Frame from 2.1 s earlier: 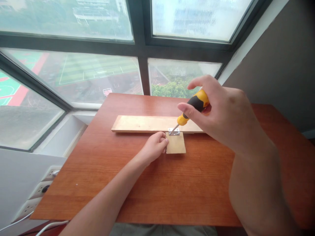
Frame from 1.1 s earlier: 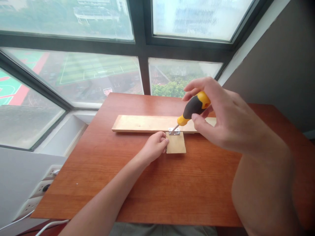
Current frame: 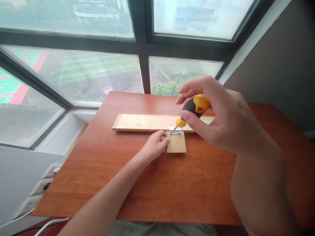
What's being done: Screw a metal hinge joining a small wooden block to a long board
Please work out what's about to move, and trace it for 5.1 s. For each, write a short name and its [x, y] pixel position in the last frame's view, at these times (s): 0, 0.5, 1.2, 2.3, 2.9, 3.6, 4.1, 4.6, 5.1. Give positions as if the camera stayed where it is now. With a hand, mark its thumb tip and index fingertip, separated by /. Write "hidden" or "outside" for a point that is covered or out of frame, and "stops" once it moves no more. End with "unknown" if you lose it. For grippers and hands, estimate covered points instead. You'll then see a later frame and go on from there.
yellow and black screwdriver: [188, 112] [188, 110] [189, 111] [183, 115] [189, 112] [186, 116] [189, 110] [204, 108] [203, 109]
right hand: [185, 113]/[176, 100] [186, 107]/[183, 95] [183, 110]/[184, 96] [183, 116]/[174, 98] [184, 110]/[184, 96] [188, 117]/[177, 99] [185, 105]/[183, 92] [202, 100]/[203, 86] [199, 100]/[202, 87]

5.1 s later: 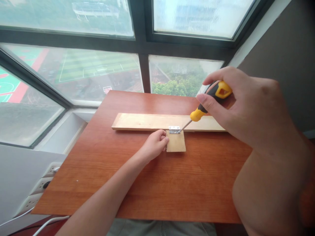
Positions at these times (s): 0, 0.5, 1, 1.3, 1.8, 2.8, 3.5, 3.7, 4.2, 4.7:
right hand: [200, 98]/[203, 85] [201, 96]/[204, 83] [201, 99]/[207, 90] [203, 108]/[200, 93] [203, 109]/[196, 86] [197, 102]/[195, 86] [203, 103]/[194, 80] [203, 100]/[196, 79] [202, 106]/[195, 83] [199, 108]/[196, 89]

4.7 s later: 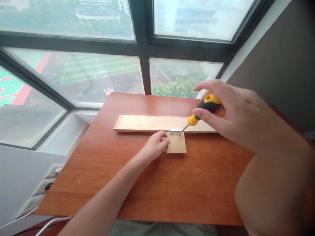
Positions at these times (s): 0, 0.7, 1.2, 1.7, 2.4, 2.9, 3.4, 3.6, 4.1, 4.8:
right hand: [198, 111]/[195, 93] [199, 103]/[200, 92] [201, 103]/[200, 94] [202, 107]/[199, 95] [199, 109]/[193, 100] [198, 106]/[196, 96] [195, 108]/[197, 97] [204, 117]/[195, 95] [204, 119]/[193, 102] [203, 113]/[196, 106]

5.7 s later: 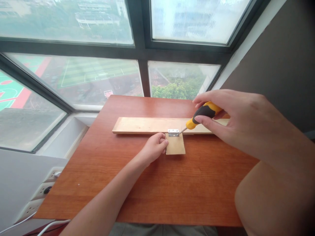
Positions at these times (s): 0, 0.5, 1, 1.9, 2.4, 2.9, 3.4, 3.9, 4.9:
right hand: [203, 115]/[196, 106] [197, 113]/[199, 105] [194, 113]/[201, 108] [191, 114]/[204, 111] [192, 109]/[196, 104] [193, 115]/[196, 107] [192, 111]/[195, 111] [196, 105]/[192, 107] [197, 105]/[194, 103]

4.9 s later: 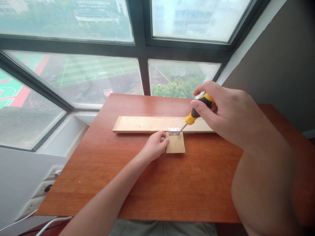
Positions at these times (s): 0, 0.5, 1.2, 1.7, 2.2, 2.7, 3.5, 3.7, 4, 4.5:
yellow and black screwdriver: [195, 113] [197, 111] [199, 111] [197, 112] [200, 112] [201, 111] [202, 110] [202, 110] [201, 107] [217, 112]
right hand: [198, 103]/[194, 101] [199, 101]/[195, 99] [199, 104]/[202, 101] [199, 110]/[194, 101] [201, 104]/[200, 102] [198, 98]/[203, 102] [199, 98]/[203, 98] [199, 97]/[205, 97] [201, 95]/[205, 90] [230, 101]/[231, 101]

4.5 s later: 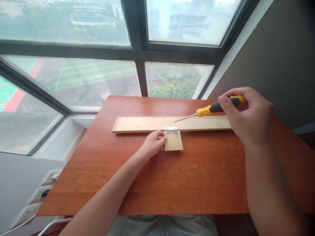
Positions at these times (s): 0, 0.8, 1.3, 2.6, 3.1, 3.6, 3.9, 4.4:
yellow and black screwdriver: [210, 109] [200, 117] [201, 118] [198, 121] [197, 121] [195, 123] [195, 126] [194, 129]
small square wooden block: [173, 141] [172, 140] [174, 134] [172, 126] [173, 134] [172, 140] stops
left hand: [168, 138]/[166, 139] [158, 141]/[163, 138] [164, 138]/[170, 136] [167, 123]/[166, 121] [166, 140]/[165, 133] [155, 139]/[158, 133] [155, 133]/[156, 126] [161, 130]/[160, 127]
right hand: [220, 99]/[221, 99] [206, 123]/[202, 118] [202, 123]/[199, 120] [199, 125]/[195, 122] [198, 126]/[194, 123] [196, 126]/[191, 124] [192, 126]/[191, 129] [192, 131]/[193, 132]

